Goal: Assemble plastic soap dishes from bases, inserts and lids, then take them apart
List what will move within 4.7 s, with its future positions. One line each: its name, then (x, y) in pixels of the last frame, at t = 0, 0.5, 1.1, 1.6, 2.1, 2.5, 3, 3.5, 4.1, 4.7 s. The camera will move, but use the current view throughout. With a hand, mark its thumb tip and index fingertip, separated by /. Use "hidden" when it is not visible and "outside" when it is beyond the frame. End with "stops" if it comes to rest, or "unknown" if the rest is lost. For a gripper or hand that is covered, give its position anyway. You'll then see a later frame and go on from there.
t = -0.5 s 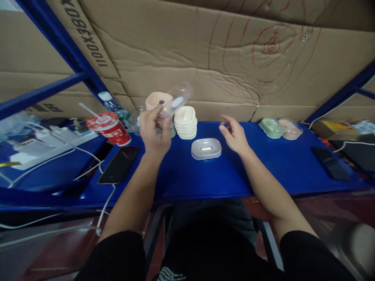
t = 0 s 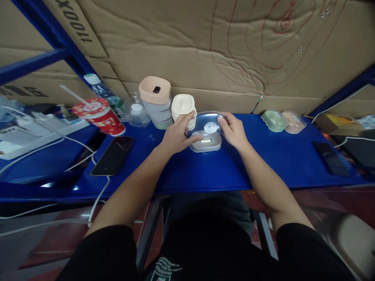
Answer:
gray soap dish with white base: (206, 143) (205, 140) (204, 140) (204, 135) (205, 135) (207, 135) (209, 134) (241, 121) (259, 120) (259, 120)
clear plastic lid: (207, 125) (206, 134) (205, 136) (205, 132) (206, 132) (207, 132) (209, 131) (241, 118) (259, 117) (259, 117)
white soap dish base: (183, 105) (183, 105) (183, 105) (183, 105) (183, 105) (183, 105) (183, 105) (183, 105) (183, 105) (198, 109)
left hand: (202, 136)/(195, 112) (202, 148)/(198, 128) (195, 150)/(198, 129) (197, 145)/(195, 124) (198, 146)/(199, 130) (198, 142)/(195, 137) (196, 138)/(196, 133) (197, 138)/(196, 130) (192, 129)/(190, 115) (186, 124)/(185, 117)
right hand: (219, 116)/(216, 114) (214, 124)/(217, 136) (209, 142)/(214, 125) (205, 145)/(204, 121) (208, 147)/(204, 124) (209, 147)/(208, 122) (212, 146)/(208, 122) (234, 131)/(248, 113) (239, 114)/(240, 114) (223, 124)/(222, 120)

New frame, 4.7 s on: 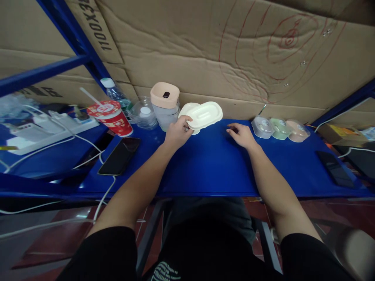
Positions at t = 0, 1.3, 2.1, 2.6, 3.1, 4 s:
white soap dish base: (204, 115) (212, 147) (225, 153) (218, 151) (215, 153) (207, 153)
pink soap dish insert: (165, 94) (164, 90) (215, 142) (214, 142) (215, 144) (207, 144)
left hand: (191, 129)/(191, 122) (172, 109)/(160, 103) (204, 155)/(205, 142) (208, 156)/(210, 136) (203, 155)/(209, 139) (162, 111)/(163, 110)
right hand: (227, 130)/(226, 127) (216, 142)/(217, 138) (220, 140)/(225, 133) (221, 139)/(224, 141) (217, 145)/(223, 143) (210, 146)/(214, 137)

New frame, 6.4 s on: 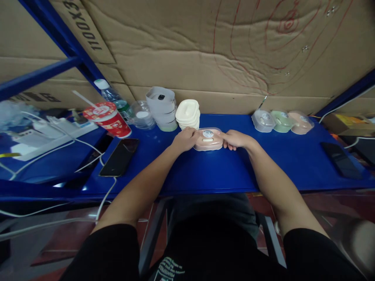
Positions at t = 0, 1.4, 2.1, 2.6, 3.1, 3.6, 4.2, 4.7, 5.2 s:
pink soap dish insert: (208, 140) (247, 118) stops
clear plastic lid: (208, 136) (248, 114) stops
white soap dish base: (187, 110) (187, 110) (187, 111) (190, 105) (210, 134) (204, 147) stops
gray soap dish insert: (161, 98) (161, 98) (161, 98) (161, 98) (161, 98) (161, 98) (159, 96) (155, 87) (217, 123)
left hand: (200, 131)/(198, 138) (201, 130)/(198, 137) (194, 126)/(187, 114) (192, 124)/(189, 117) (202, 140)/(199, 140) (194, 128)/(192, 125) (164, 110)/(157, 105) (160, 106)/(155, 105) (200, 123)/(195, 129)
right hand: (214, 132)/(226, 147) (234, 129)/(240, 117) (236, 124)/(239, 116) (220, 129)/(218, 123) (226, 132)/(224, 134) (224, 135)/(221, 137) (220, 136)/(219, 134) (219, 136)/(218, 134) (226, 118)/(222, 111)

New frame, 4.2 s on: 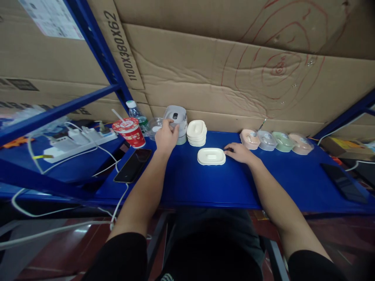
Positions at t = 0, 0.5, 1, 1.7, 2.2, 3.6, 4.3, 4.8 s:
gray soap dish insert: (175, 116) (173, 109) (223, 139) (212, 152) (212, 154) (213, 155) (213, 155) (224, 157)
clear plastic lid: (156, 126) (156, 126) (156, 126) (156, 126) (156, 126) (216, 141) (213, 151) (224, 154)
left hand: (177, 127)/(172, 122) (175, 123)/(171, 122) (208, 139)/(203, 144) (202, 148)/(196, 155) (201, 147)/(193, 154) (202, 134)/(203, 138) (206, 145)/(201, 151) (213, 151)/(205, 163)
right hand: (225, 152)/(223, 150) (224, 152)/(223, 149) (230, 135)/(227, 130) (220, 142)/(226, 156) (218, 146)/(224, 156) (225, 139)/(223, 139) (218, 147)/(226, 158) (229, 145)/(236, 150)

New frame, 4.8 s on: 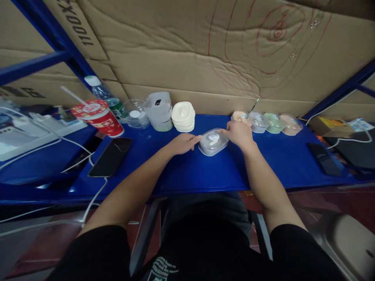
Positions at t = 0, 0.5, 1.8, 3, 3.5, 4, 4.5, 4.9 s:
gray soap dish insert: (213, 143) (288, 143) stops
clear plastic lid: (214, 139) (290, 141) stops
white soap dish base: (183, 112) (183, 112) (187, 111) (199, 145) (197, 144) (200, 153) stops
gray soap dish insert: (158, 104) (158, 104) (158, 104) (158, 104) (158, 98) (195, 114) (201, 137) (199, 142)
left hand: (202, 136)/(194, 150) (196, 144)/(199, 145) (187, 126)/(185, 120) (183, 123)/(177, 112) (165, 113)/(160, 109) (182, 123)/(177, 113) (189, 133)/(190, 132) (175, 118)/(173, 119)
right hand: (219, 130)/(227, 134) (192, 148)/(196, 152) (250, 133)/(257, 140) (199, 151)/(203, 151) (202, 149)/(204, 150) (209, 133)/(215, 118) (213, 131)/(217, 141) (208, 138)/(216, 146)

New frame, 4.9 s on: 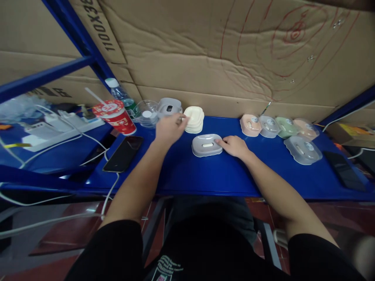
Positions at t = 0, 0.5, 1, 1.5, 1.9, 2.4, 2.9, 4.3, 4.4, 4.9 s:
gray soap dish insert: (207, 144) (208, 145) (208, 145) (208, 145) (208, 145) (208, 145) (208, 145) (233, 123) stops
clear plastic lid: (147, 112) (147, 112) (148, 102) (213, 123) (213, 130) (209, 140) (209, 141) (233, 120) stops
white soap dish base: (194, 116) (194, 116) (194, 116) (194, 116) (194, 116) (194, 116) (194, 116) (196, 118) (197, 115) (208, 146)
left hand: (185, 120)/(182, 121) (155, 125)/(152, 123) (148, 107)/(143, 107) (195, 128)/(190, 125) (199, 126)/(198, 124) (204, 137)/(198, 137) (204, 137)/(196, 144) (195, 129)/(193, 123) (196, 129)/(195, 123) (198, 135)/(195, 133)
right hand: (215, 140)/(223, 149) (215, 141)/(224, 149) (215, 141)/(224, 150) (224, 131)/(225, 121) (225, 131)/(229, 144) (218, 134)/(226, 152) (217, 136)/(225, 151) (219, 138)/(218, 125) (218, 138)/(218, 122) (211, 160)/(208, 147)

